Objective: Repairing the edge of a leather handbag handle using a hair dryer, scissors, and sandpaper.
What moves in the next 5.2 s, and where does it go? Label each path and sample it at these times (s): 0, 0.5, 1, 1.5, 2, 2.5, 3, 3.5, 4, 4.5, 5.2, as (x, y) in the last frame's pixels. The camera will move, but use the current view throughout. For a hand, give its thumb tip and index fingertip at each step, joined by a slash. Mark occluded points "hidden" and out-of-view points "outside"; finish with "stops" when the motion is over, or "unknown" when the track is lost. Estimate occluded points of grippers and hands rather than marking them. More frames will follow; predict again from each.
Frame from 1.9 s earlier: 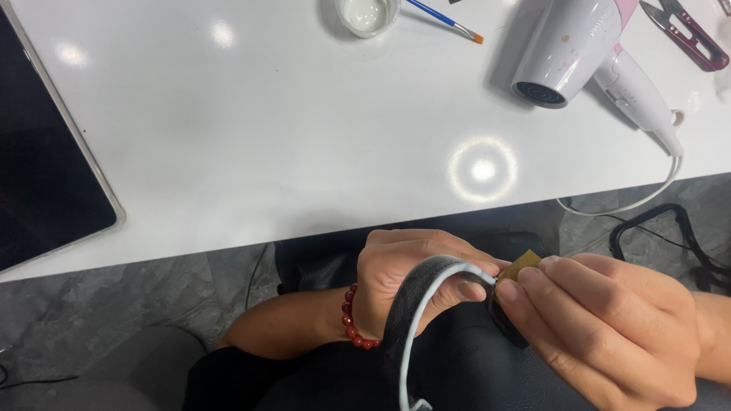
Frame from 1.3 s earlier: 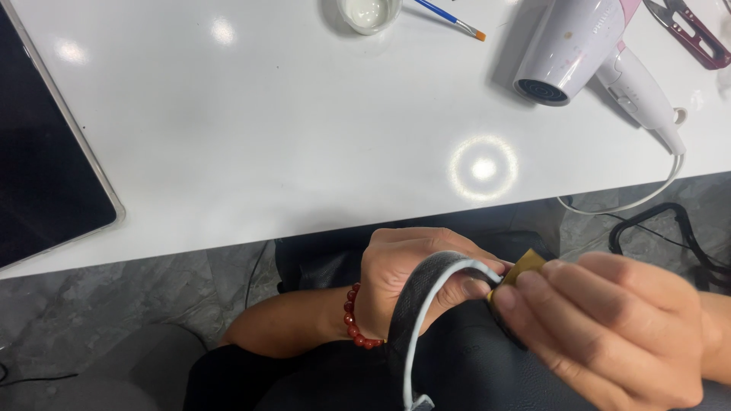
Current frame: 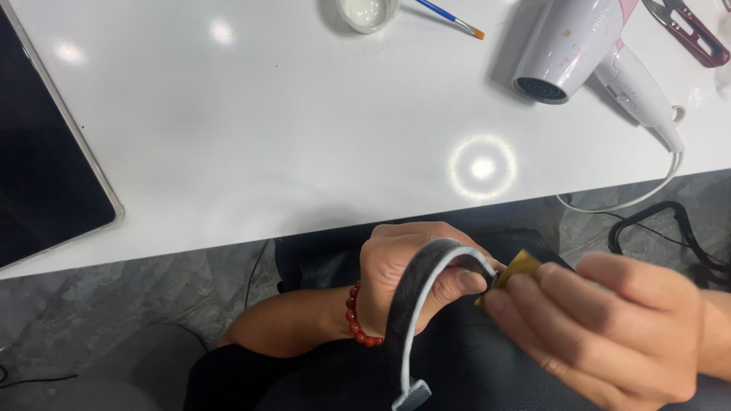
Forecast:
black leather handle with pale edge: (434, 257) (451, 260) (462, 245) (437, 207) (487, 243) (484, 253) (476, 259) (468, 256) (459, 254) (453, 260) (451, 274)
yellow sandpaper piece: (516, 268) (524, 294) (528, 288) (552, 259) (526, 281) (519, 283) (521, 279) (523, 273) (530, 272) (539, 265) (537, 277)
left hand: (481, 280)/(485, 271) (484, 277)/(479, 270) (489, 266)/(490, 257) (471, 242)/(476, 232) (474, 249)/(473, 255) (473, 259)/(477, 258) (478, 266)/(482, 260) (485, 268)/(482, 268) (494, 274)/(488, 268) (492, 286)/(492, 277) (495, 297)/(495, 285)
right hand: (503, 282)/(494, 292) (546, 293)/(494, 323) (529, 304)/(493, 317) (560, 270)/(555, 261) (541, 299)/(493, 309) (524, 298)/(484, 313) (517, 293)/(482, 310) (506, 285)/(489, 295) (515, 285)/(496, 292) (517, 278)/(514, 279) (512, 293)/(523, 289)

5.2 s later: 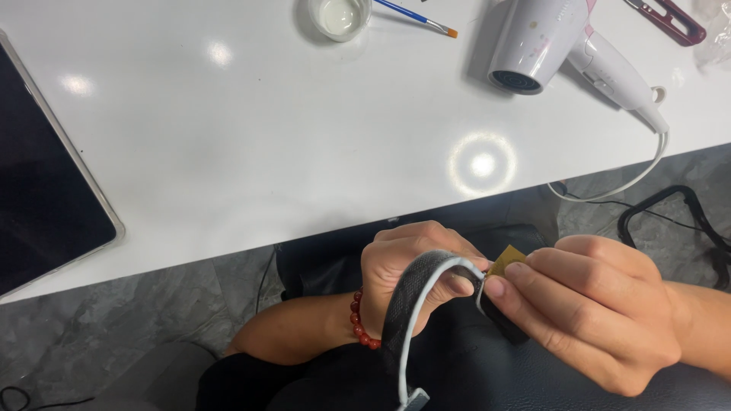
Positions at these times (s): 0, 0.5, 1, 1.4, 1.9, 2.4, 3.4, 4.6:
black leather handle with pale edge: (428, 265) (417, 235) (413, 212) (410, 207) (416, 201) (410, 221) (440, 282) (421, 221)
yellow sandpaper piece: (506, 260) (623, 249) (530, 314) (538, 345) (524, 348) (557, 285) (496, 308) (520, 308)
left hand: (470, 284)/(470, 272) (462, 265)/(468, 258) (454, 248)/(463, 245) (438, 242)/(450, 260) (481, 277)/(481, 258) (472, 266)/(479, 253) (484, 289)/(475, 267) (474, 262)/(484, 256)
right hand: (485, 279)/(492, 273) (579, 246)/(562, 238) (553, 320)/(530, 305) (561, 348)/(534, 333) (545, 350)/(525, 329) (566, 298)/(568, 278) (504, 299)/(498, 296) (529, 306)/(533, 300)

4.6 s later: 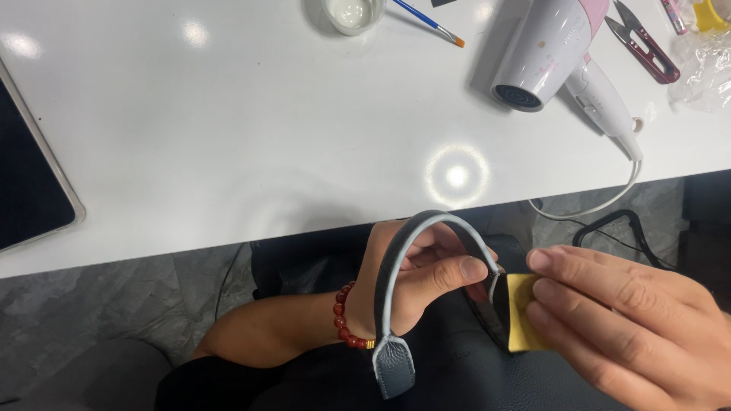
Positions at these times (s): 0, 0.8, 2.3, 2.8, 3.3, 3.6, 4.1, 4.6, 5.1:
black leather handle with pale edge: (426, 220) (428, 259) (429, 264) (430, 262) (426, 256) (419, 242) (426, 248) (422, 244) (433, 239)
yellow sandpaper piece: (522, 313) (511, 333) (516, 347) (510, 341) (505, 331) (511, 320) (502, 339) (502, 339) (499, 334)
left hand: (478, 264)/(485, 259) (480, 285)/(478, 278) (484, 289)/(480, 281) (480, 284)/(478, 275) (480, 277)/(482, 267) (472, 268)/(475, 261) (478, 273)/(480, 264) (473, 271)/(476, 264) (475, 269)/(470, 268)
right hand: (530, 310)/(537, 305) (491, 302)/(490, 310) (509, 315)/(498, 295) (500, 303)/(501, 293) (499, 291)/(497, 287) (508, 305)/(499, 291) (494, 300)/(491, 295) (500, 301)/(490, 297) (499, 295)/(488, 297)

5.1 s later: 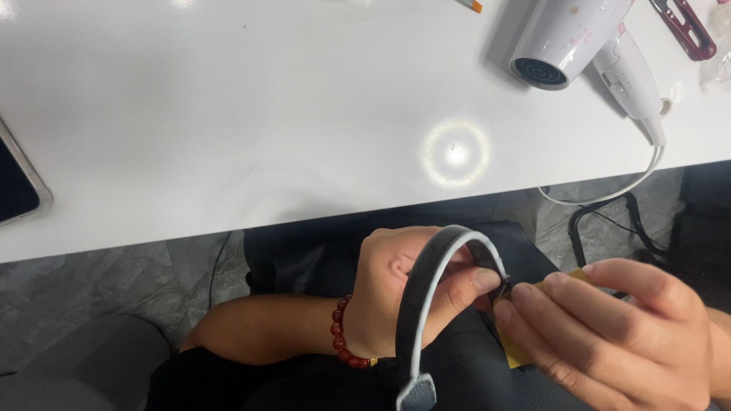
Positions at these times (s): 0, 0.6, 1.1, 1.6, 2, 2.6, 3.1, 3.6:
black leather handle with pale edge: (445, 242) (466, 247) (470, 244) (452, 229) (423, 200) (446, 234) (453, 252) (458, 271)
yellow sandpaper piece: (514, 345) (512, 342) (514, 329) (525, 343) (611, 339) (516, 303) (543, 290) (546, 281)
left hand: (491, 277)/(484, 274) (496, 278)/(473, 293) (495, 279)/(474, 292) (489, 263)/(471, 286) (471, 234)/(474, 227) (479, 238)/(458, 242) (480, 264)/(466, 248) (487, 279)/(473, 259)
right hand: (514, 303)/(504, 306) (505, 310)/(501, 311) (530, 298)/(498, 305) (521, 322)/(502, 332) (587, 330)/(588, 307) (513, 312)/(495, 309) (506, 310)/(494, 313) (506, 291)/(489, 304)

